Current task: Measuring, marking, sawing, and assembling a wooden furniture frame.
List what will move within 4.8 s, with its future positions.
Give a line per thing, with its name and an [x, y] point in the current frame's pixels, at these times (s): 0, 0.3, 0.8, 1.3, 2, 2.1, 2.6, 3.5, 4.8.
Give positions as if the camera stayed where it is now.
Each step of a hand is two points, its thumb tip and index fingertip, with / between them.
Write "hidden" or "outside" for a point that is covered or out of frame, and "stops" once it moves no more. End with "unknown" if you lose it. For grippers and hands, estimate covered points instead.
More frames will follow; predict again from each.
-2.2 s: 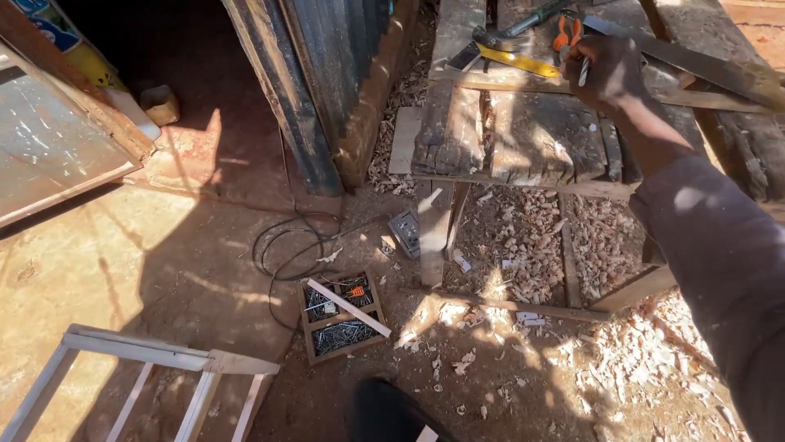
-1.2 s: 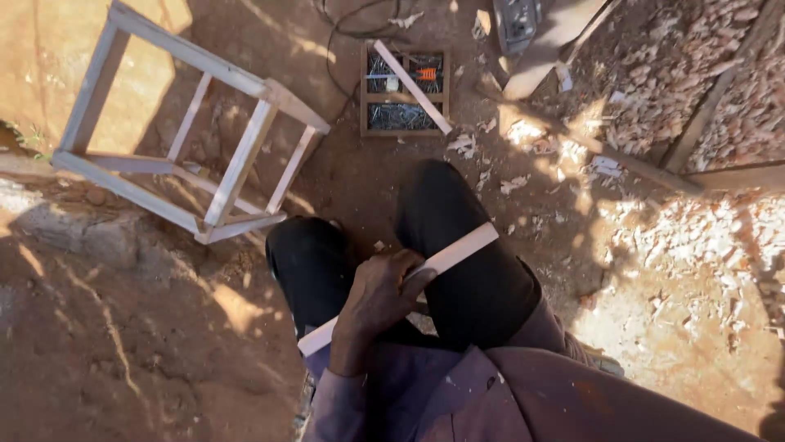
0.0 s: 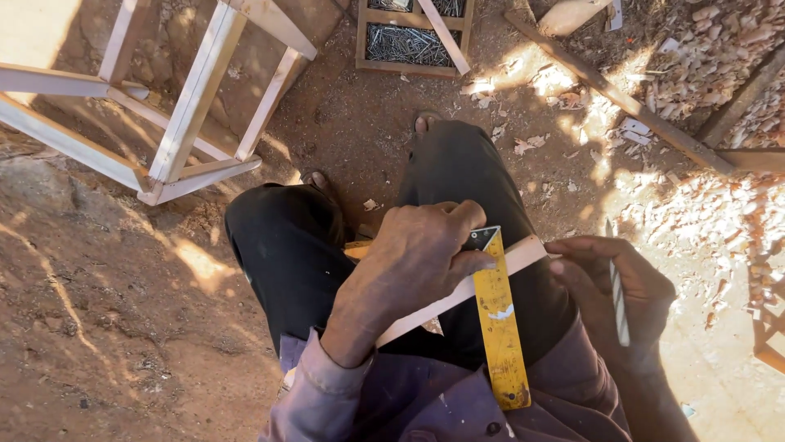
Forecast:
try square with yellow blade: [495, 303] [472, 254] [432, 206] [446, 195] [453, 186] [455, 186] [459, 186] [472, 263] [470, 269]
thin pale wooden strip: [439, 304] [418, 264] [411, 237] [419, 230] [424, 228] [426, 228] [428, 232] [421, 271] [418, 269]
striped silver pencil: [617, 285] [583, 234] [569, 201] [568, 201] [565, 196] [564, 195] [567, 199] [611, 233] [533, 272]
left hand: [496, 265]/[471, 230] [478, 231]/[458, 203] [463, 203]/[437, 200] [476, 181]/[444, 192] [479, 177]/[456, 185] [481, 180]/[455, 187] [481, 179]/[458, 185] [480, 203]/[462, 197] [466, 198]/[472, 199]
right hand: [554, 266]/[566, 254] [517, 215]/[528, 201] [506, 208]/[522, 190] [506, 205]/[515, 189] [504, 203]/[513, 190] [502, 202]/[513, 189] [503, 204]/[515, 192] [604, 213]/[557, 164] [503, 239]/[504, 244]

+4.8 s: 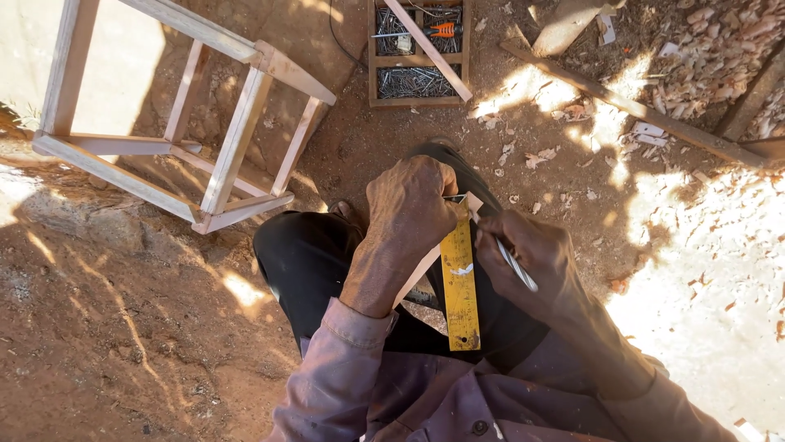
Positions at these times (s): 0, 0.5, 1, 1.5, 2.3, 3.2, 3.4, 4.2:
try square with yellow blade: [459, 264] [458, 262] [459, 261] [441, 289] [550, 303] [578, 201] [528, 262] [487, 296]
thin pale wooden strip: [417, 270] [419, 268] [422, 265] [405, 280] [405, 280] [326, 339] [413, 315] [420, 323]
striped silver pencil: [510, 260] [517, 262] [517, 245] [645, 295] [578, 329] [691, 256] [632, 297] [542, 285]
left hand: [449, 201]/[455, 202] [451, 201]/[455, 199] [448, 205]/[454, 199] [418, 249]/[409, 245] [492, 314]/[516, 291] [325, 338]/[340, 323] [427, 308]/[431, 299] [497, 250]/[499, 244]
right hand: [480, 233]/[483, 237] [486, 242]/[486, 246] [486, 222]/[485, 230] [649, 258]/[587, 297] [548, 336]/[517, 322] [624, 242]/[632, 231] [561, 281]/[560, 264] [503, 289]/[508, 310]

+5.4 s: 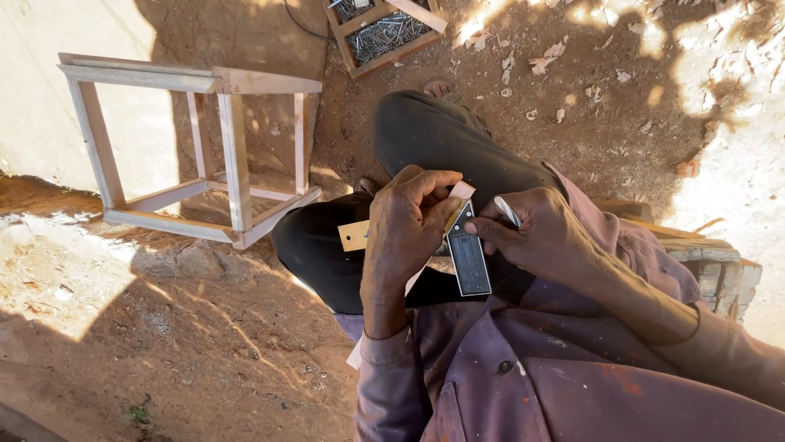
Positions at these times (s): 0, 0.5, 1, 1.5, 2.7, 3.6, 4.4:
striped silver pencil: [509, 212] [508, 212] [506, 208] [544, 167] [486, 183] [475, 192] [500, 185]
left hand: [458, 199]/[460, 178] [458, 202]/[461, 174] [459, 205]/[450, 181] [458, 208]/[444, 183] stops
right hand: [469, 221]/[481, 241] [468, 221]/[480, 236] [475, 219]/[484, 235] [539, 156]/[513, 175] [463, 190]/[464, 200] [454, 198]/[453, 204] [478, 192]/[500, 206]

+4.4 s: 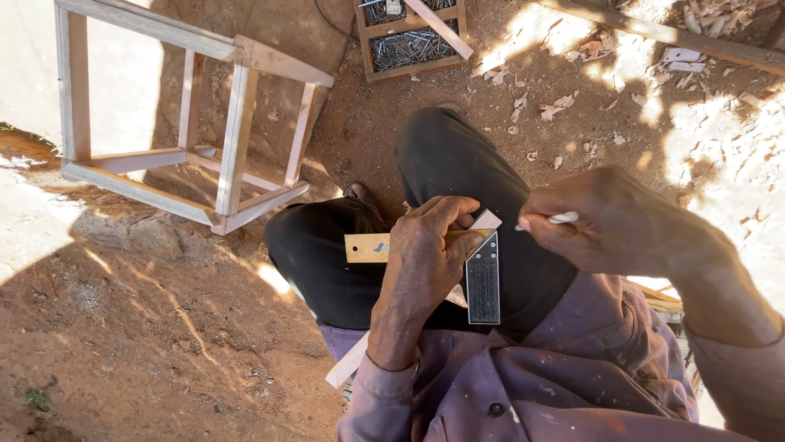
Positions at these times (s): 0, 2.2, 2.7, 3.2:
thin pale wooden strip: [413, 298] hidden hidden [429, 69]
striped silver pencil: [548, 221] hidden [665, 237] [541, 100]

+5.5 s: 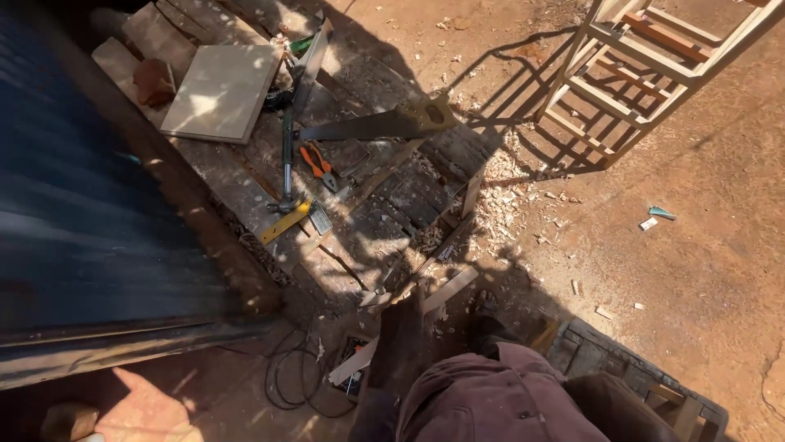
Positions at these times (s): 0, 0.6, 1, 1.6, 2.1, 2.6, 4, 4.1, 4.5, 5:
thin pale wooden strip: [404, 324] [426, 191] [422, 165] [427, 137] [435, 140] [438, 131] hidden hidden hidden [434, 145]
hand saw with wooden handle: [383, 124] [383, 124] [383, 124] [387, 117] outside outside [561, 46] [561, 46] [561, 48] [587, 18]
left hand: [437, 307]/[425, 286] [443, 183]/[437, 168] [432, 167]/[429, 143] [439, 131]/[442, 119] [453, 147]/[444, 120] [453, 108]/[431, 107] unknown
right hand: [569, 410]/[577, 418] [631, 237]/[623, 236] [554, 156]/[554, 163] [440, 108]/[442, 103] outside outside/[583, 5] [617, 47]/[592, 47] [617, 46]/[591, 46] [616, 50]/[592, 48] [632, 28]/[631, 46]

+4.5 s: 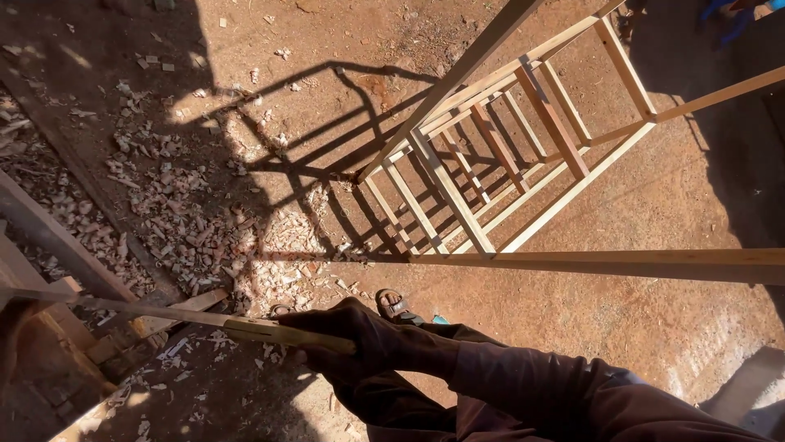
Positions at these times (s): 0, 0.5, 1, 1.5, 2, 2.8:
hand saw with wooden handle: [196, 318] [192, 353] [167, 384] [164, 388] [124, 413] [16, 404]
right hand: [302, 357]/[278, 316] [335, 335]/[338, 346] [329, 340]/[306, 318] [326, 340]/[304, 316] [307, 352]/[330, 363] [225, 349]/[267, 356]

